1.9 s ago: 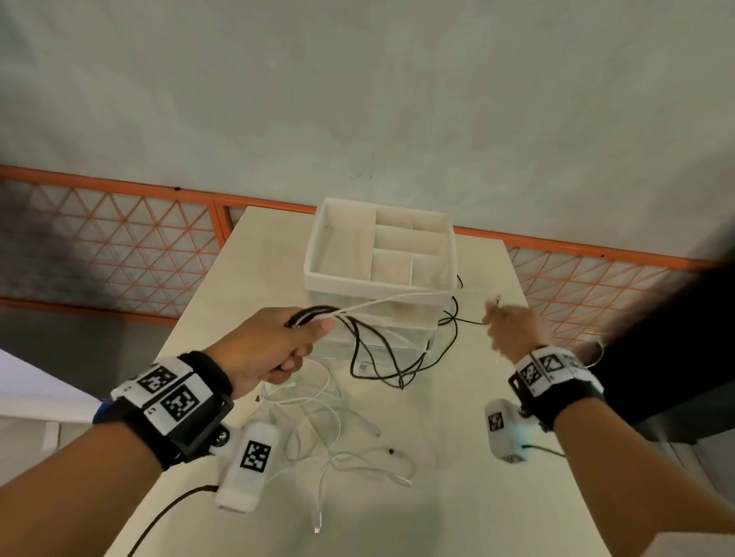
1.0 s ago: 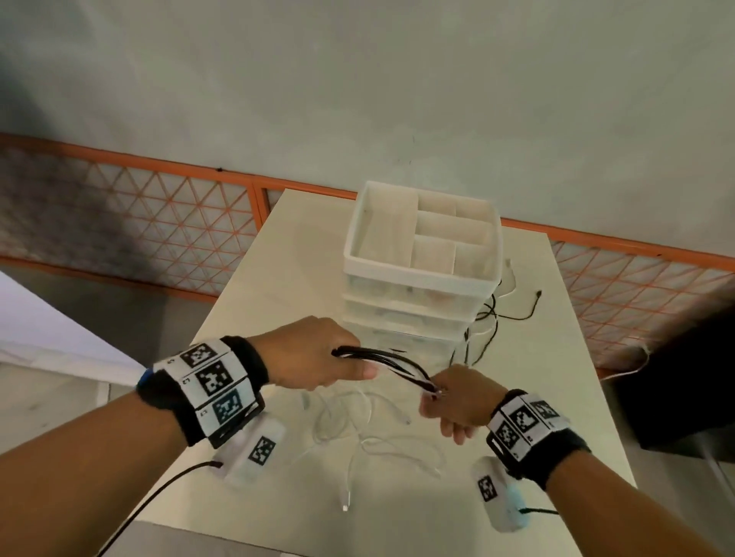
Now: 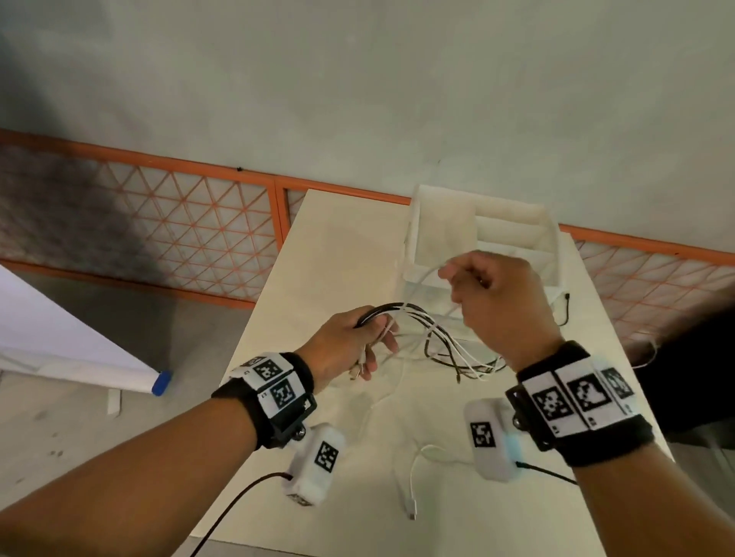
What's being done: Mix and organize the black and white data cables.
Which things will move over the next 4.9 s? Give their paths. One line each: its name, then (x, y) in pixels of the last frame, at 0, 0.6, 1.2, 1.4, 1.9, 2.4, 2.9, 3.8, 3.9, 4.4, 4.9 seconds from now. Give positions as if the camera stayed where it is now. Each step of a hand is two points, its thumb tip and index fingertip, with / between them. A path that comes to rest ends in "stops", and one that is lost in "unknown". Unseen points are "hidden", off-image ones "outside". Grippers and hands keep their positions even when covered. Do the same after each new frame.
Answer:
bundle of black and white data cables: (423, 327) (457, 294) (510, 316) (486, 324) (488, 333) (517, 325) (484, 369) (465, 327) (465, 331) (484, 333) (480, 357)
left hand: (382, 316)/(393, 331) (414, 241)/(424, 261) (457, 278)/(470, 292) (444, 284)/(456, 298) (417, 294)/(430, 308) (486, 298)/(493, 319) (427, 339)/(428, 362) (440, 301)/(444, 322) (449, 305)/(453, 328) (496, 329)/(483, 344) (420, 365)/(401, 383)
right hand: (450, 267)/(436, 273) (564, 320)/(564, 336) (657, 254)/(640, 255) (596, 305)/(585, 310) (622, 269)/(610, 247) (531, 289)/(514, 291) (608, 264)/(596, 255) (459, 344)/(452, 322) (467, 327)/(457, 326) (459, 360)/(464, 355) (523, 382)/(532, 347)

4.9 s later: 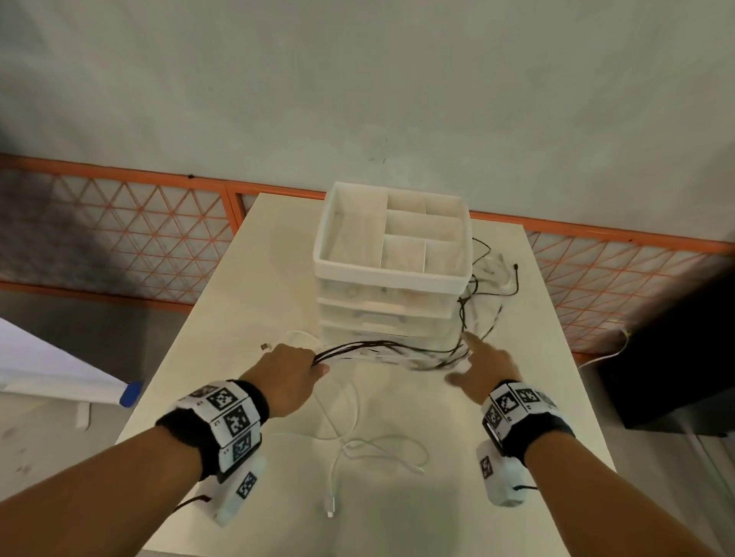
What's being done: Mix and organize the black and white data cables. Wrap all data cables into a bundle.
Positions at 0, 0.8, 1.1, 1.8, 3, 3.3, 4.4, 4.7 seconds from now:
bundle of black and white data cables: (396, 350) (352, 297) (398, 314) (392, 326) (383, 317) (397, 327) (407, 315) (390, 328)
left hand: (327, 360)/(308, 379) (340, 294)/(344, 315) (370, 296)/(380, 311) (354, 304)/(341, 325) (371, 297)/(366, 320) (359, 305)/(357, 331) (351, 345)/(336, 368) (332, 329)/(324, 357)
right hand: (444, 374)/(458, 339) (389, 310)/(365, 313) (446, 279)/(426, 259) (437, 337)/(436, 291) (380, 329)/(378, 304) (432, 286)/(429, 283) (475, 312)/(465, 295) (440, 344)/(435, 326)

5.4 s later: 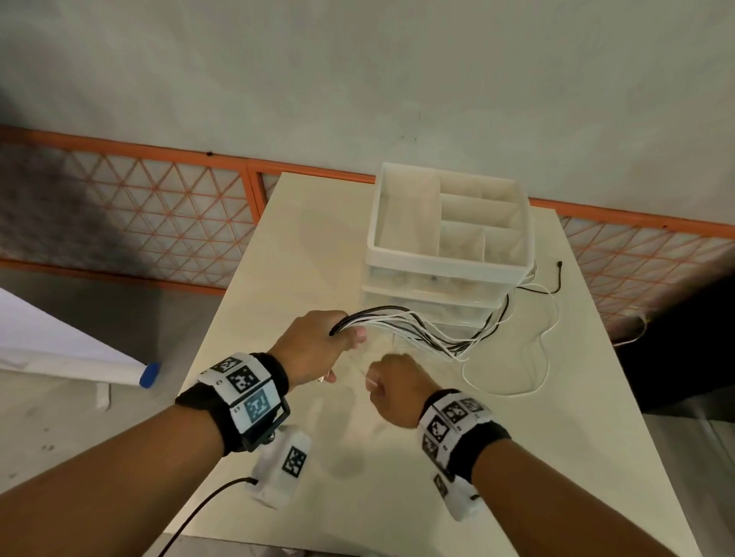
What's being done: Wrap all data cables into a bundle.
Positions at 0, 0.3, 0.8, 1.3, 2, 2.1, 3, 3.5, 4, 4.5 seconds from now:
bundle of black and white data cables: (413, 327) (396, 308) (410, 321) (424, 316) (423, 314) (421, 310) (398, 311) (387, 322) (395, 325) (387, 327)
white data cable: (370, 379) (418, 289) (468, 352) (537, 257) hidden hidden hidden hidden hidden hidden
left hand: (362, 324)/(362, 337) (355, 301)/(347, 323) (344, 298)/(340, 318) (364, 276)/(354, 292) (401, 301)/(394, 319) (396, 292)/(389, 308) (388, 274)/(401, 307) (375, 261)/(388, 306) (401, 299)/(373, 311) (400, 269)/(399, 305)
right hand: (377, 386)/(370, 389) (428, 280)/(419, 289) (499, 305)/(496, 315) (586, 247)/(576, 241) (442, 326)/(443, 290) (442, 317)/(448, 296) (401, 319)/(387, 305) (363, 321)/(345, 294) (367, 328)/(365, 343) (366, 337)/(369, 339)

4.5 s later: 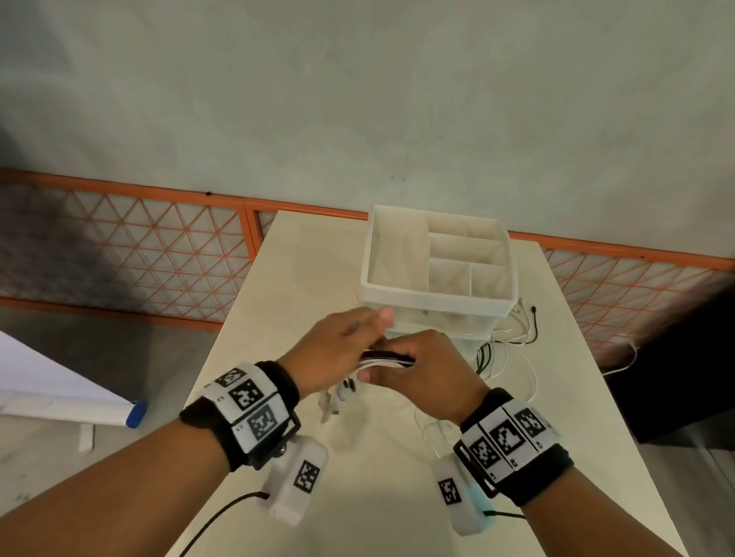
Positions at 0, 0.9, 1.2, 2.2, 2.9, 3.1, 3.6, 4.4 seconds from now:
bundle of black and white data cables: (381, 362) (397, 316) (395, 310) (406, 312) (393, 288) (390, 296) (397, 313) (428, 303)
left hand: (392, 307)/(392, 340) (368, 273)/(353, 286) (399, 265)/(387, 311) (329, 239)/(334, 267) (348, 273)/(352, 308) (342, 278)/(347, 308) (312, 266)/(307, 294) (335, 325)/(338, 368)
right hand: (361, 372)/(364, 374) (439, 400)/(441, 384) (386, 318)/(397, 308) (472, 390)/(481, 372) (431, 290)/(420, 292) (430, 304)/(425, 305) (462, 369)/(475, 369) (494, 245)/(489, 262)

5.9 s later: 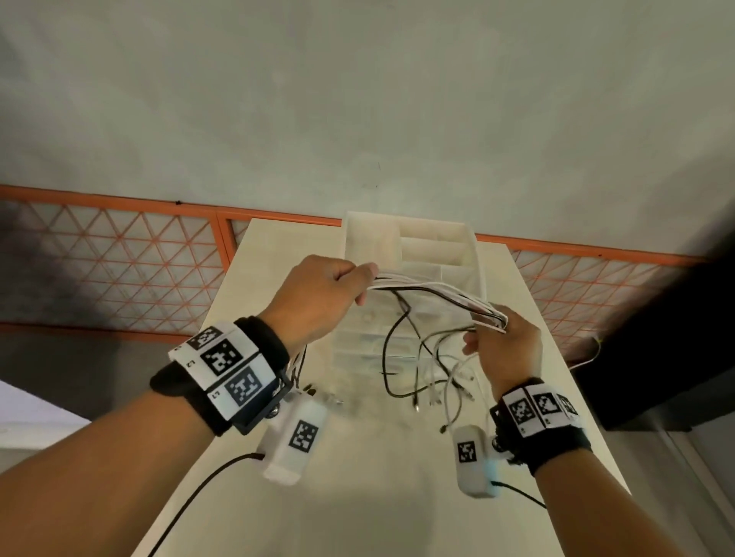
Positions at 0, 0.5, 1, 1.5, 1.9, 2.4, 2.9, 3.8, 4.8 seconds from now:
bundle of black and white data cables: (413, 299) (390, 296) (392, 305) (377, 301) (375, 307) (408, 313) (446, 328) (444, 399) (378, 369)
left hand: (374, 260)/(360, 305) (357, 214)/(354, 256) (375, 248)/(371, 290) (335, 214)/(339, 261) (354, 230)/(354, 274) (383, 288)/(346, 322) (360, 352)/(347, 406) (355, 329)/(336, 368) (358, 378)/(362, 389)
right hand: (477, 320)/(466, 312) (436, 354)/(430, 360) (392, 344)/(401, 333) (404, 388)/(423, 414) (431, 392)/(425, 352) (430, 321)/(451, 348) (545, 283)/(533, 275) (512, 416)/(484, 379) (363, 371)/(339, 342)

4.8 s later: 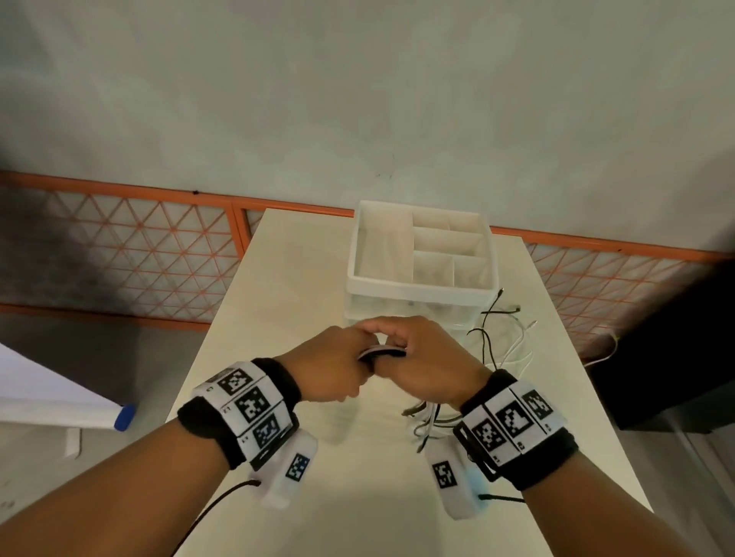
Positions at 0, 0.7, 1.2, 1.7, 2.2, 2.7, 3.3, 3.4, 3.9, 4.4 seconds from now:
bundle of black and white data cables: (388, 356) (413, 365) (415, 366) (411, 354) (417, 352) (425, 353) (412, 358) (404, 365) (422, 333) (424, 277)
left hand: (367, 364)/(371, 375) (369, 268)/(391, 326) (381, 304)/(384, 329) (391, 308)/(407, 336) (405, 313)/(395, 335) (388, 282)/(412, 324) (387, 304)/(367, 319) (407, 288)/(397, 302) (413, 301)/(395, 363) (367, 253)/(386, 287)
right hand: (372, 357)/(350, 328) (390, 334)/(379, 306) (386, 326)/(369, 335) (376, 341)/(371, 333) (382, 340)/(375, 339) (398, 334)/(385, 325) (388, 359)/(411, 377) (373, 365)/(388, 377) (417, 331)/(405, 319) (472, 312)/(449, 311)

